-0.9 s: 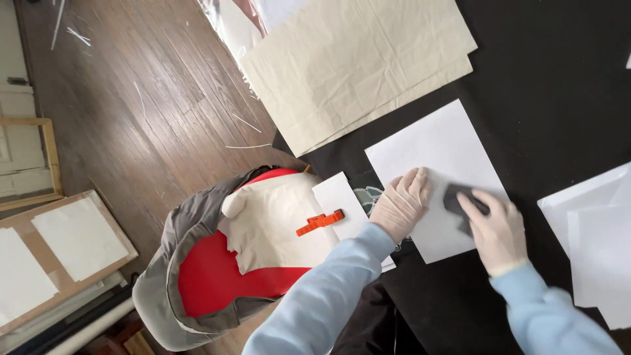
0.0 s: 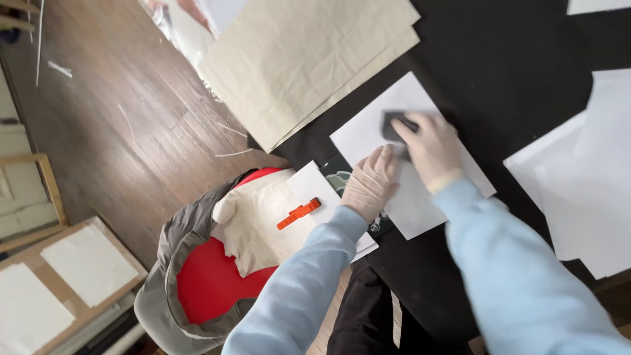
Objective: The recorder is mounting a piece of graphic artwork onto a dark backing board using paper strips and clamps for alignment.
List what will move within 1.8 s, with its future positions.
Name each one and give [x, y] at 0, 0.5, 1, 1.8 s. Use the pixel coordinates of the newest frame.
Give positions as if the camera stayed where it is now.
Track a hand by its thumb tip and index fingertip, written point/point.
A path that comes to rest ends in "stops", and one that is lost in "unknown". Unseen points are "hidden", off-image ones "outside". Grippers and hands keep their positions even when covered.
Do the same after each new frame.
dark grey cloth pad: [398, 129] [449, 201] [411, 151] [530, 231]
left hand: [396, 187]/[397, 159] [389, 186]/[390, 155] [392, 188]/[394, 154] [391, 180]/[379, 174]
right hand: [409, 138]/[397, 122] [457, 212]/[441, 194] [424, 163]/[409, 144] [445, 184]/[486, 150]

